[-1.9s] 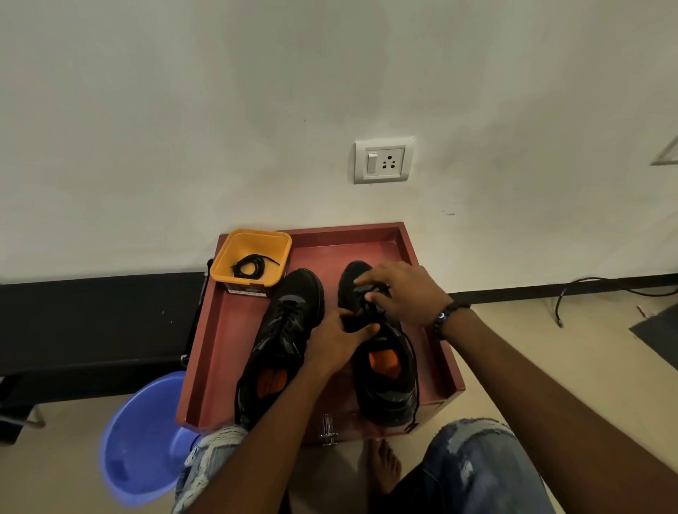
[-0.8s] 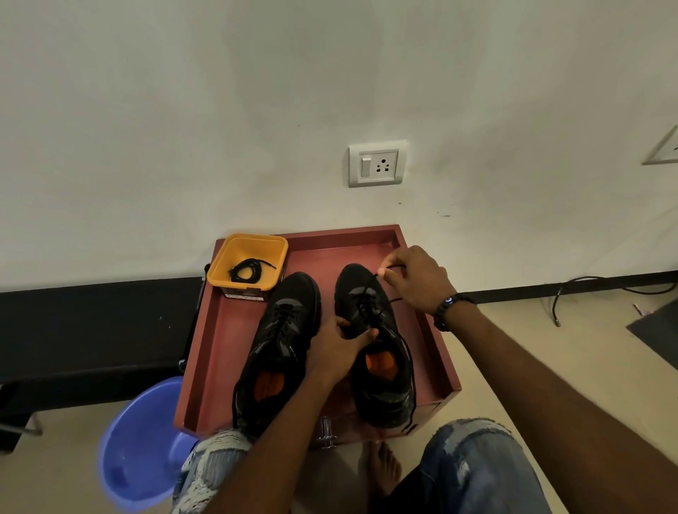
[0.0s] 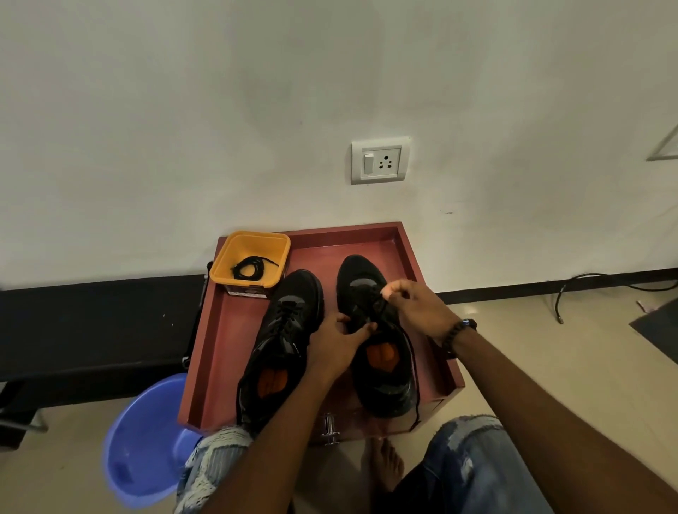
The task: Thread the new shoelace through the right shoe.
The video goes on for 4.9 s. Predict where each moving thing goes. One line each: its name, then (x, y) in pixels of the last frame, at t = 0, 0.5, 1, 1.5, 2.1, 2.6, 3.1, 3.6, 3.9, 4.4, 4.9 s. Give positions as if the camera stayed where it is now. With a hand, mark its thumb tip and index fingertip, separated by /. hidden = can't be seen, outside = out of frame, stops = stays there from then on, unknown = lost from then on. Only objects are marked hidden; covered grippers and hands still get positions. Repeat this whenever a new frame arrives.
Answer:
black shoelace: (379, 304) (367, 318) (368, 316) (384, 298) (366, 315) (377, 298) (369, 316) (359, 320) (366, 313) (372, 312) (374, 308)
left hand: (375, 323)/(351, 317) (378, 327)/(363, 316) (380, 328)/(365, 321) (379, 326)/(364, 321) (379, 327)/(364, 315) (374, 326)/(364, 323) (346, 314)/(348, 327) (277, 325)/(276, 337) (323, 328)/(314, 326) (358, 331)/(353, 326) (306, 324)/(298, 330)
right hand: (382, 290)/(379, 298) (361, 296)/(359, 301) (372, 312)/(358, 301) (382, 271)/(379, 273) (355, 301)/(358, 301) (368, 279)/(371, 267) (388, 338)/(413, 287) (395, 335)/(412, 297) (385, 339)/(398, 331) (391, 309)/(399, 322) (405, 307)/(406, 318)

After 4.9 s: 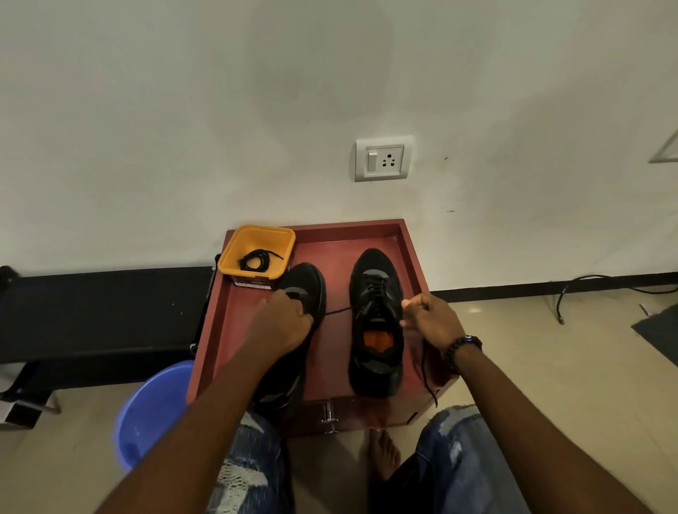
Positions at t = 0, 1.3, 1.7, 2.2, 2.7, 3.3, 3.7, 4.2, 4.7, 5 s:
black sneaker with orange insole: (376, 321) (363, 331) (356, 337) (362, 335) (363, 335) (361, 339) (358, 340) (358, 341) (364, 335) (357, 335)
black shoelace: (373, 300) (363, 305) (358, 310) (358, 308) (363, 308) (358, 310) (356, 313) (355, 312) (359, 306) (354, 308)
left hand: (307, 313)/(300, 319) (343, 321)/(349, 283) (355, 334)/(353, 289) (348, 339)/(350, 295) (360, 332)/(350, 303) (310, 309)/(297, 322) (305, 319)/(289, 331) (308, 314)/(294, 327) (300, 308)/(292, 324) (294, 308)/(284, 326)
right hand: (403, 299)/(404, 311) (381, 321)/(374, 301) (361, 340)/(355, 319) (367, 316)/(364, 315) (374, 324)/(386, 331) (413, 304)/(412, 325) (415, 308)/(414, 330) (408, 303)/(407, 324) (421, 297)/(421, 318) (411, 306)/(410, 328)

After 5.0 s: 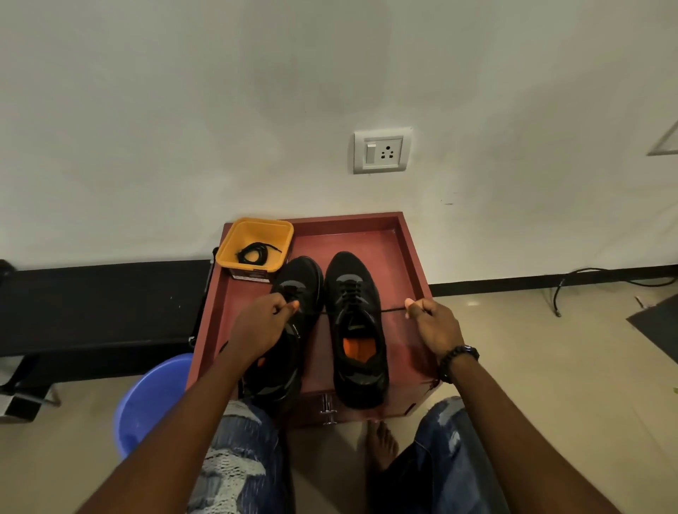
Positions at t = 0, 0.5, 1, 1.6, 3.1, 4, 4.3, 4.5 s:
black shoelace: (353, 301) (352, 300) (351, 302) (347, 285) (370, 273) (372, 233) (375, 235) (340, 236)
left hand: (293, 301)/(283, 319) (315, 262)/(322, 268) (289, 271)/(299, 281) (377, 259)/(378, 253) (315, 218)/(322, 198) (360, 115)/(365, 63) (352, 117)/(363, 117) (337, 58)/(352, 64)
right hand: (410, 298)/(409, 320) (406, 276)/(398, 287) (421, 287)/(415, 288) (351, 210)/(346, 234) (372, 226)/(360, 238) (382, 146)/(375, 154) (384, 139)/(388, 151) (390, 133)/(393, 148)

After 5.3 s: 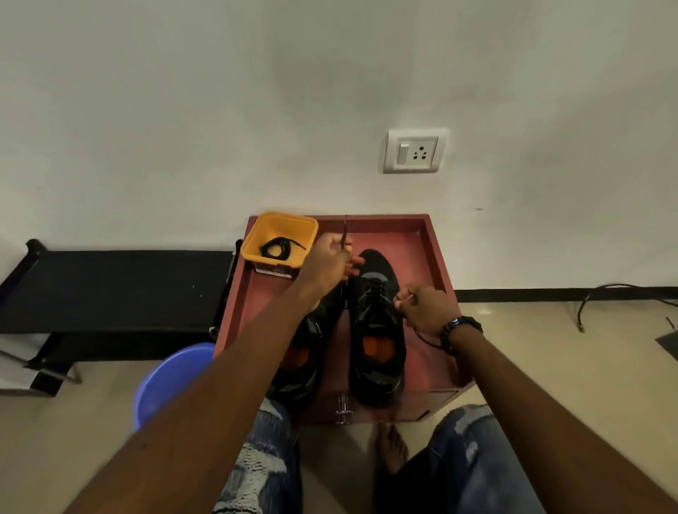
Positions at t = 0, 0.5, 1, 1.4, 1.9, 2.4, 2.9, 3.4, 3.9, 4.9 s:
left hand: (348, 249)/(350, 247) (332, 273)/(345, 261) (379, 303)/(367, 280) (376, 319)/(360, 289) (368, 311)/(357, 281) (365, 311)/(355, 281) (359, 311)/(354, 286) (365, 314)/(355, 286) (366, 308)/(358, 289) (362, 309)/(357, 285)
right hand: (398, 302)/(399, 306) (387, 305)/(387, 302) (389, 276)/(383, 275) (386, 278)/(383, 279) (386, 281)/(385, 283) (369, 277)/(371, 277) (366, 280)/(379, 292) (367, 279)/(375, 275) (378, 287)/(374, 290) (380, 282)/(392, 289)

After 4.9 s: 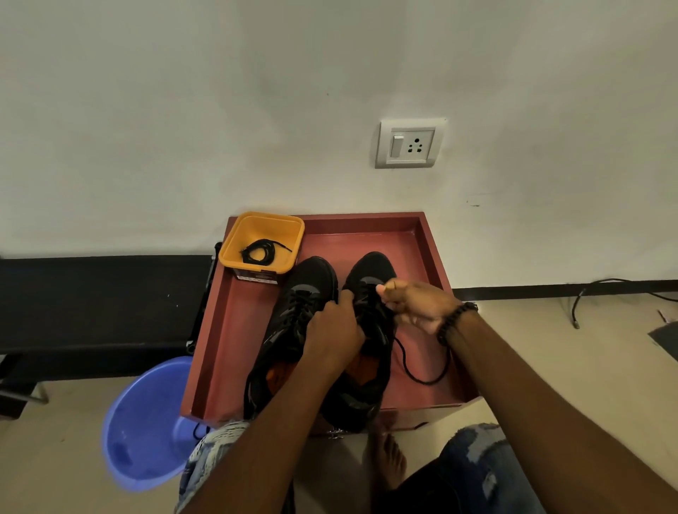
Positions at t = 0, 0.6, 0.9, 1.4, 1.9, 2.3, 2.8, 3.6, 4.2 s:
black sneaker with orange insole: (370, 339) (375, 349) (371, 346) (371, 345) (373, 344) (374, 346) (383, 355) stops
black shoelace: (371, 301) (366, 323) (376, 314) (369, 311) (372, 315) (372, 314) (382, 315) (406, 275) (411, 277)
left hand: (356, 320)/(349, 292) (367, 338)/(351, 314) (358, 334)/(347, 307) (360, 332)/(350, 315) (351, 332)/(344, 312) (352, 334)/(346, 316) (355, 266)/(347, 297) (390, 247)/(381, 211) (377, 223)/(378, 217)
right hand: (376, 290)/(389, 297) (355, 313)/(381, 316) (378, 299)/(381, 303) (377, 326)/(381, 298) (393, 332)/(387, 316) (392, 333)/(391, 323) (430, 280)/(407, 290) (408, 204)/(399, 214) (424, 203)/(419, 211)

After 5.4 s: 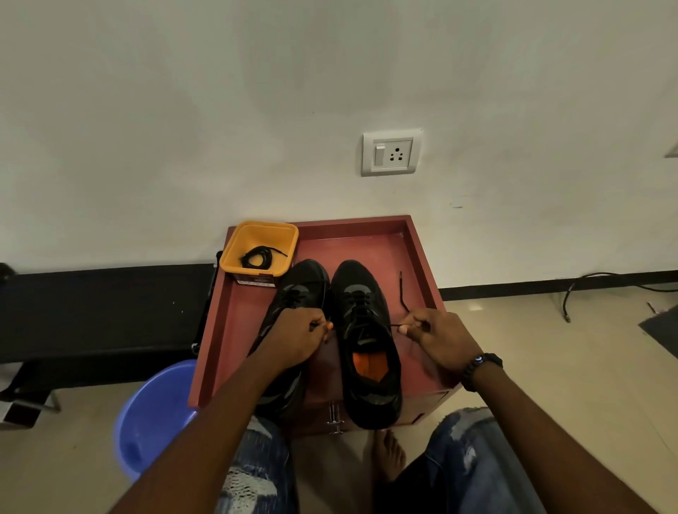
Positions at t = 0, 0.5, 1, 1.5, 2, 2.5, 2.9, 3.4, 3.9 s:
black shoelace: (363, 313) (364, 311) (367, 310) (365, 310) (366, 305) (367, 274) (372, 298) (362, 289) (366, 309)
left hand: (328, 322)/(323, 336) (323, 319)/(317, 332) (328, 315)/(319, 331) (318, 315)/(308, 331) (330, 254)/(329, 265) (381, 260)/(386, 271) (353, 280)/(369, 282) (353, 281)/(366, 275) (320, 280)/(329, 281)
right hand: (402, 325)/(401, 331) (410, 323)/(416, 335) (405, 319)/(407, 327) (407, 319)/(412, 329) (408, 258)/(409, 268) (383, 186)/(355, 224) (358, 300)/(357, 288) (359, 285)/(357, 300) (409, 269)/(417, 262)

